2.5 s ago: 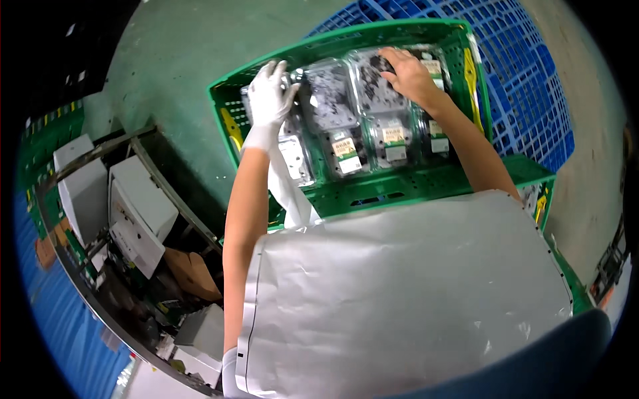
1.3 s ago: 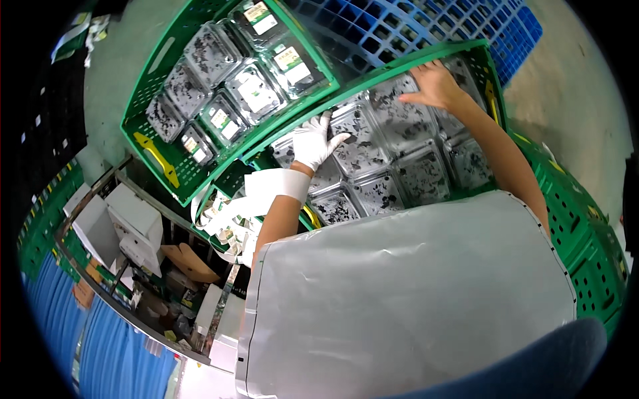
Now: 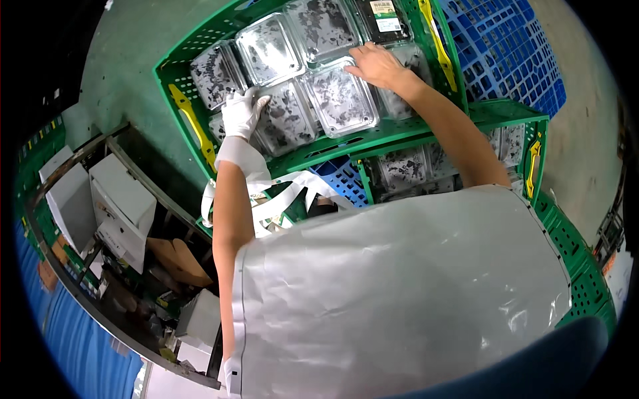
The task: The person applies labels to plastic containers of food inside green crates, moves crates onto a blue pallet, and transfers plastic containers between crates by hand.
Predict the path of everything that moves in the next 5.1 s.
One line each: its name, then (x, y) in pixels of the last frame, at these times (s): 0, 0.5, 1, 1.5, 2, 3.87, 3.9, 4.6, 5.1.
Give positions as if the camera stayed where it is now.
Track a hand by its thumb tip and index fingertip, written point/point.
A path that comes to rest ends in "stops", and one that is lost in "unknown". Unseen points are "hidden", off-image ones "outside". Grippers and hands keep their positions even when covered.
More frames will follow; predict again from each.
clear plastic food container: hidden (508, 199) (497, 189) (429, 76) (377, 4) stops
long strip of labels: (252, 175) (287, 238) (332, 252) (250, 239) (234, 211) (242, 216) (244, 211) (240, 167) (270, 146)
green and white label: hidden hidden hidden hidden hidden (208, 136) (213, 110) (217, 83) (217, 83)
green and white label: hidden hidden hidden hidden hidden (230, 195) (232, 190) (232, 152) (259, 66)
left hand: (271, 99)/(257, 90) (328, 177)/(326, 164) (371, 228)/(373, 220) (301, 204)/(295, 193) (275, 136)/(269, 129) (242, 222)/(242, 215) (241, 216)/(242, 211) (235, 168)/(233, 156) (269, 149)/(263, 144)
right hand: (347, 68)/(357, 54) (493, 180)/(499, 164) (499, 201)/(498, 181) (451, 80)/(458, 50) (365, 51)/(355, 34) (216, 135)/(219, 129) (216, 105)/(224, 98) (223, 127)/(230, 113) (255, 67)/(268, 56)

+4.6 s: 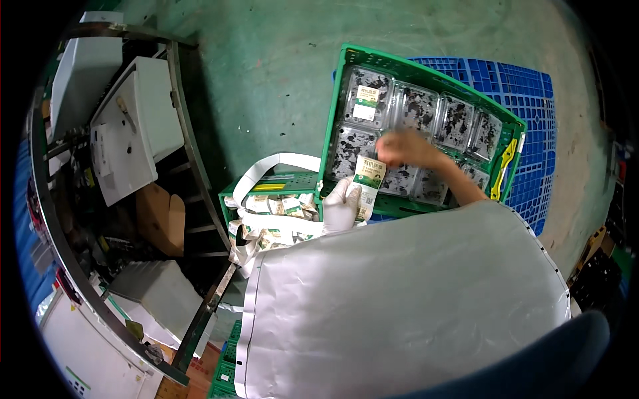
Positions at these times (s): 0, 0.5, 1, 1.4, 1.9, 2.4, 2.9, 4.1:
long strip of labels: (365, 190) (398, 191) (404, 181) (426, 188) (432, 186) (453, 203) (443, 208) (354, 232)
green and white label: (369, 175) (423, 130) (422, 120) stops
green and white label: hidden (404, 172) (411, 164) (454, 149) (458, 130) stops
green and white label: hidden hidden hidden hidden (437, 176) (485, 151) (490, 142) (490, 142)
green and white label: hidden hidden hidden hidden hidden (455, 185) (441, 194) (350, 160)
green and white label: hidden hidden hidden hidden hidden (447, 216) (435, 224) (358, 217)
left hand: (361, 188)/(361, 176) (398, 193)/(392, 185) (403, 185)/(401, 173) (419, 193)/(417, 184) (423, 200)/(426, 187) (450, 202)/(445, 195) (439, 213)/(438, 206) (350, 239)/(347, 226)
right hand: (380, 153)/(387, 146) (422, 130)/(429, 128) (419, 153)/(427, 142) (466, 148)/(469, 148) (456, 151)/(458, 145) (491, 153)/(494, 153) (472, 163)/(475, 160) (361, 196)/(367, 191)

